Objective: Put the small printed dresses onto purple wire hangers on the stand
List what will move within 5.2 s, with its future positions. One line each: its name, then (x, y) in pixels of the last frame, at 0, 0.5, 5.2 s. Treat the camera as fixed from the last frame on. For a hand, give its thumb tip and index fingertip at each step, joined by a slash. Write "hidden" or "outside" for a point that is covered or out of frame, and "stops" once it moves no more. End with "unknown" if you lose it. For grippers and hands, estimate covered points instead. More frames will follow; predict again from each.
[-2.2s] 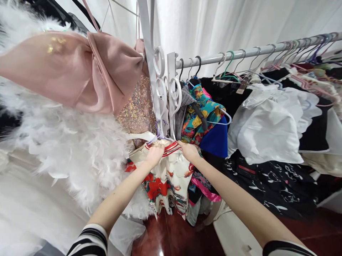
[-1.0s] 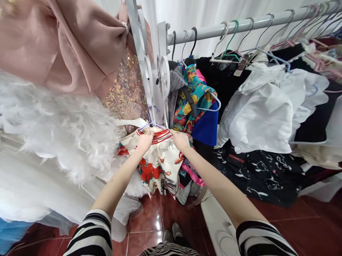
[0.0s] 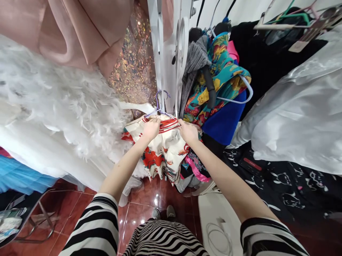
cream floral dress with red trim: (164, 146) (161, 147) (160, 158)

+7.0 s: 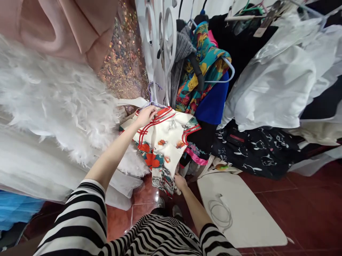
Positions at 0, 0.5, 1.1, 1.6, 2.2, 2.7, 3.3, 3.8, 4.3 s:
cream floral dress with red trim: (165, 145) (162, 141) (162, 143) (165, 143) (163, 144) (160, 146) (159, 144) (158, 146) (156, 146)
left hand: (156, 112)/(155, 115) (154, 116)/(158, 116) (154, 121)/(159, 115) (154, 121)/(159, 114) (149, 127)/(158, 119) (154, 131)/(158, 123) (143, 130)/(145, 118) (143, 129)/(148, 118) (147, 129)/(150, 116)
right hand: (174, 180)/(170, 178) (176, 170)/(170, 159) (176, 168)/(172, 154) (180, 165)/(175, 151) (176, 152)/(171, 141) (163, 122)/(160, 117) (160, 121)/(159, 117) (164, 122)/(161, 120) (158, 127)/(155, 118)

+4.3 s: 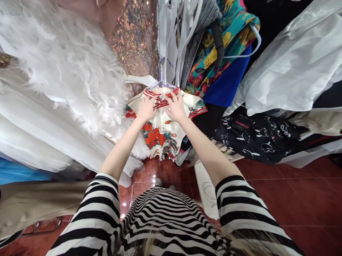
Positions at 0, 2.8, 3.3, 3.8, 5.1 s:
cream floral dress with red trim: (162, 124) (160, 124) (163, 122) (163, 120) (161, 118)
right hand: (165, 108)/(162, 99) (189, 72)/(182, 63) (179, 99)/(178, 92) (181, 95)/(178, 94) (186, 101)/(184, 106)

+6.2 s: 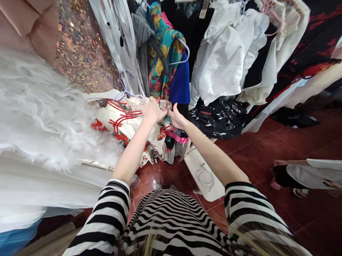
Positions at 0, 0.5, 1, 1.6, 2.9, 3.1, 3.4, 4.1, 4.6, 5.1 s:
cream floral dress with red trim: (136, 128) (134, 127) (133, 129) (127, 139) (118, 150) (122, 156) (127, 164) (119, 152) (92, 159) (128, 159)
purple wire hanger: (128, 95) (128, 95) (133, 98) (139, 98) (143, 104) (144, 105) (136, 109) (145, 107) (144, 108) (142, 105)
left hand: (165, 109)/(154, 101) (168, 113)/(161, 104) (169, 130)/(171, 135) (107, 136)/(107, 125) (98, 172)/(107, 160) (108, 173)/(119, 164) (113, 155)/(110, 142) (102, 152)/(105, 144) (47, 158)/(50, 141) (100, 136)/(89, 133)
right hand: (168, 100)/(154, 109) (150, 97)/(147, 105) (157, 108)/(154, 111) (164, 100)/(158, 101) (154, 103)/(148, 99) (121, 130)/(121, 126) (105, 137)/(101, 131) (128, 130)/(126, 128) (129, 139)/(123, 134) (126, 162)/(130, 159)

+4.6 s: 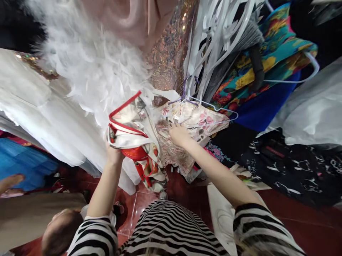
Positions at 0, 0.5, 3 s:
cream floral dress with red trim: (140, 144) (166, 159) hidden
left hand: (120, 131)/(120, 116) (161, 129)/(153, 122) unknown
right hand: (169, 139)/(164, 130) (165, 161)/(166, 158) unknown

